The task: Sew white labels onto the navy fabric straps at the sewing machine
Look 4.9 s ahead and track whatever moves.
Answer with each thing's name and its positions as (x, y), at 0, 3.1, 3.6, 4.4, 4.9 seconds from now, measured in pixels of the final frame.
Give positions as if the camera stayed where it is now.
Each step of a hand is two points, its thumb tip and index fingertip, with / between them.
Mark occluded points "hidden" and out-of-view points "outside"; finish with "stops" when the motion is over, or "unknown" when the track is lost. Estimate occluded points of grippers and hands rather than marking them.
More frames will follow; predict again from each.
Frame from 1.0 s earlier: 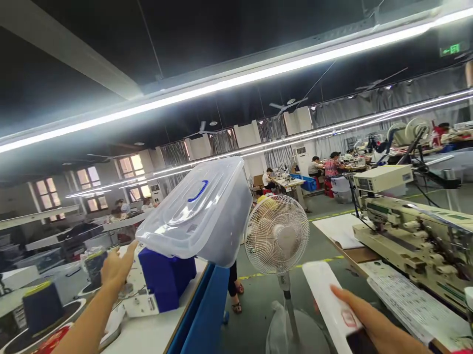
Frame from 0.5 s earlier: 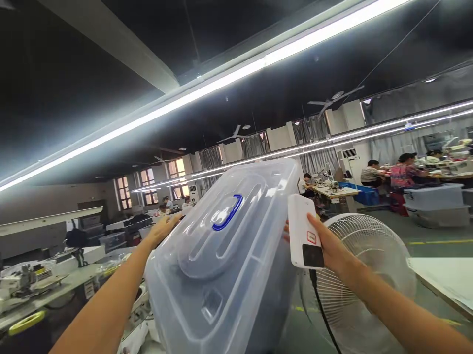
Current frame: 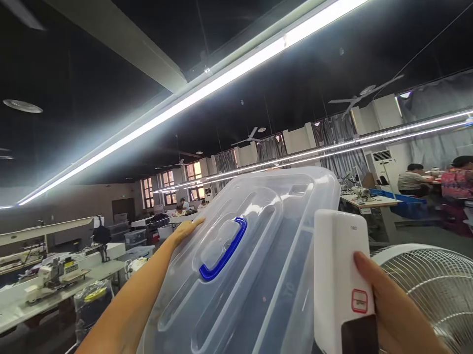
white power bank: (344, 285) outside hidden hidden hidden
right hand: (343, 255)/(330, 258) outside unknown

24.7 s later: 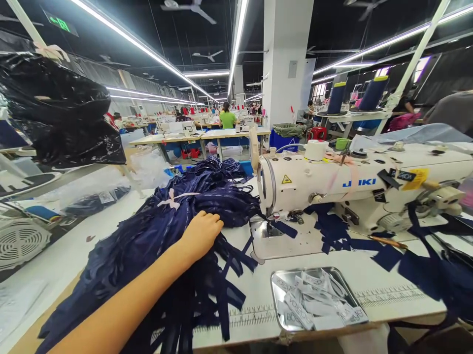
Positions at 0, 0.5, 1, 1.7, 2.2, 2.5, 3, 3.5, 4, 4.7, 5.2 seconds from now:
tied bundle of navy straps: (159, 251) (156, 249) (188, 252) (171, 251) (212, 207) stops
single navy fabric strap: hidden hidden hidden hidden hidden (255, 229) (265, 236) (263, 240) (258, 236) (256, 234) (259, 237)
white printed label: hidden hidden hidden hidden hidden hidden (333, 262) (322, 232) (292, 244) (265, 235) (263, 244)
left hand: (215, 228)/(217, 233) (213, 249)/(213, 253) unknown

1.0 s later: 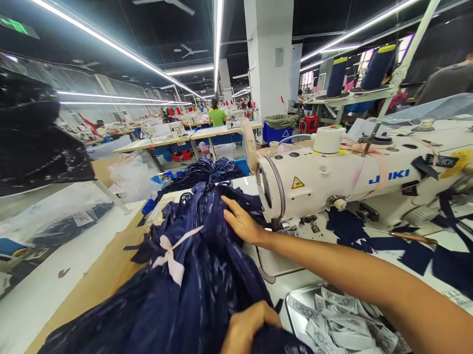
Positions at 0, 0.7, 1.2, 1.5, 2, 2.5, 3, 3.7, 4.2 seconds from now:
tied bundle of navy straps: (181, 285) (156, 296) (203, 230) stops
single navy fabric strap: hidden hidden hidden (261, 243) (276, 253) (274, 259) (268, 255) (265, 255) (269, 259)
white printed label: hidden hidden hidden hidden (362, 277) (345, 242) (312, 264) (276, 253) (275, 267)
right hand: (219, 211)/(216, 197) (251, 251)/(242, 231) outside (358, 270)/(346, 270) (366, 273)/(361, 277) (354, 238)/(353, 244) (320, 258)/(321, 257) (278, 249)/(282, 251) (280, 255)/(285, 258)

